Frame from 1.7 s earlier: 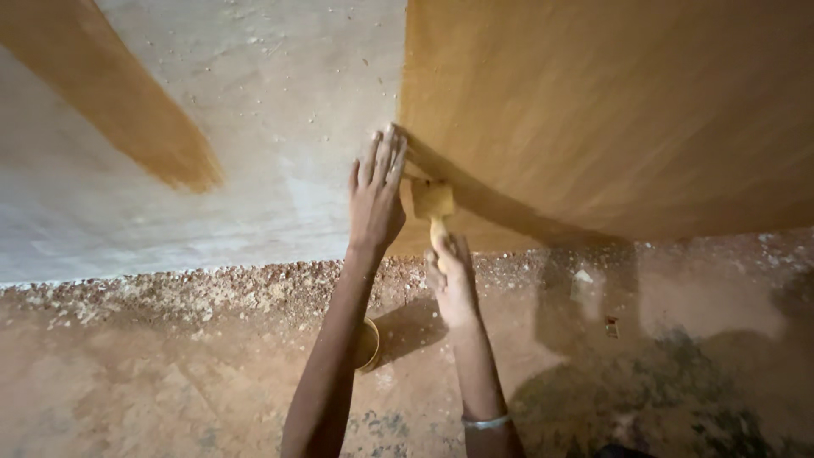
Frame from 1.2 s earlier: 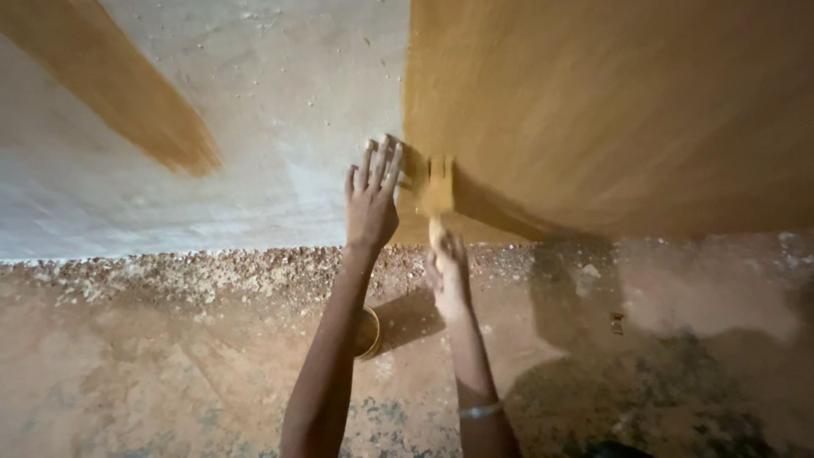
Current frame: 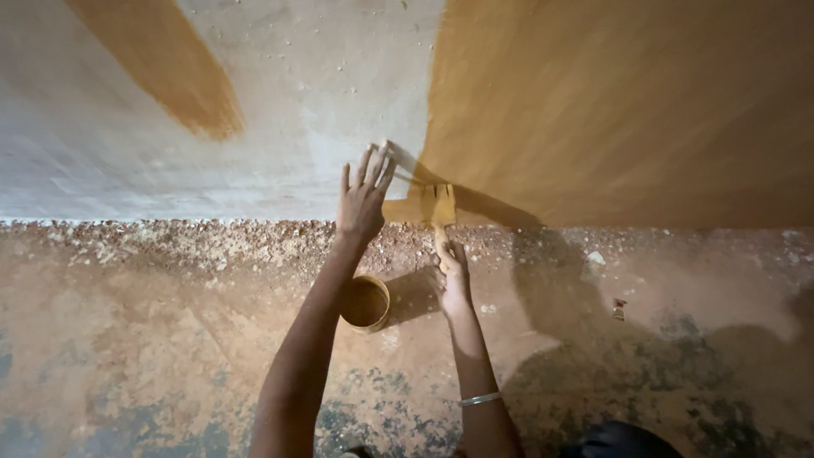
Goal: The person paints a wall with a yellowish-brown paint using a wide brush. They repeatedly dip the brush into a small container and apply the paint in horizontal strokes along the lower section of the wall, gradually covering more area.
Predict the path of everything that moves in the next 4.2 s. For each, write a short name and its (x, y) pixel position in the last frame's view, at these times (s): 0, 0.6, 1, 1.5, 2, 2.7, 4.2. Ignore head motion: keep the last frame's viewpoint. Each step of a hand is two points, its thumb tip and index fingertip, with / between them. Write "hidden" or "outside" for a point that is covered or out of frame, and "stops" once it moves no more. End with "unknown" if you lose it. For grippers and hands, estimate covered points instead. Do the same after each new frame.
wide paint brush: (440, 218) (436, 203) (442, 189) (476, 139) (438, 208) (446, 186) (479, 158)
left hand: (358, 201)/(393, 156) (374, 222)/(403, 184) (382, 205)/(411, 164) (381, 201)/(407, 156) (380, 203)/(407, 161) stops
right hand: (441, 247)/(442, 248) (443, 232)/(434, 232) (450, 221)/(441, 231) (479, 200)/(473, 188) (445, 239)/(435, 236) (455, 227)/(449, 230) (485, 222)/(479, 205)

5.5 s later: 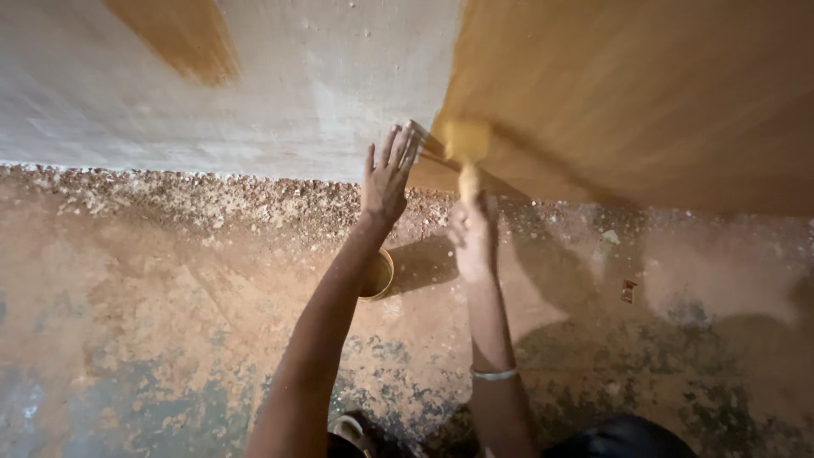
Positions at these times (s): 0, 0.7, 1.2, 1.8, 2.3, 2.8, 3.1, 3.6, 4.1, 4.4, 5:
wide paint brush: (467, 151) (478, 136) (447, 194) (448, 213) (470, 156) (514, 120) (455, 206) (482, 138) (493, 134) (455, 202) (394, 229)
left hand: (381, 177)/(415, 136) (385, 181)/(417, 138) (386, 181)/(419, 137) (388, 182)/(418, 139) (387, 182)/(420, 139) (391, 185)/(420, 139) (389, 184)/(422, 139) (388, 184)/(419, 139) (388, 188)/(418, 141) (386, 185)/(420, 142) (355, 248)/(348, 257)
right hand: (472, 195)/(462, 184) (482, 197)/(473, 175) (453, 212)/(448, 203) (441, 220)/(441, 212) (470, 203)/(467, 180) (502, 191)/(495, 168) (451, 219)/(447, 229) (475, 200)/(471, 184) (492, 200)/(492, 178) (459, 227)/(456, 218) (420, 218)/(417, 221)

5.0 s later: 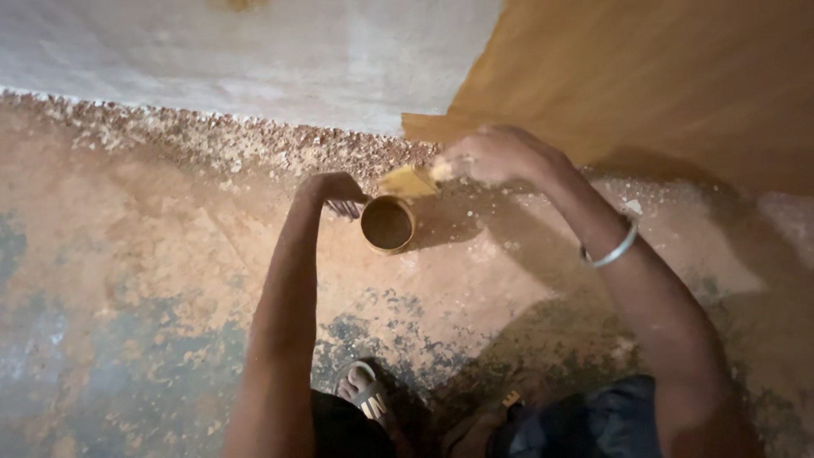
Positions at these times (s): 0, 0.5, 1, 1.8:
wide paint brush: (417, 179) (412, 232) (404, 228) (419, 230)
left hand: (369, 198)/(361, 207) (380, 207)/(376, 209) (385, 210)/(380, 212) (367, 205)/(359, 210)
right hand: (447, 170)/(441, 173) (436, 229)/(435, 228) (430, 225)/(417, 223) (456, 233)/(441, 228)

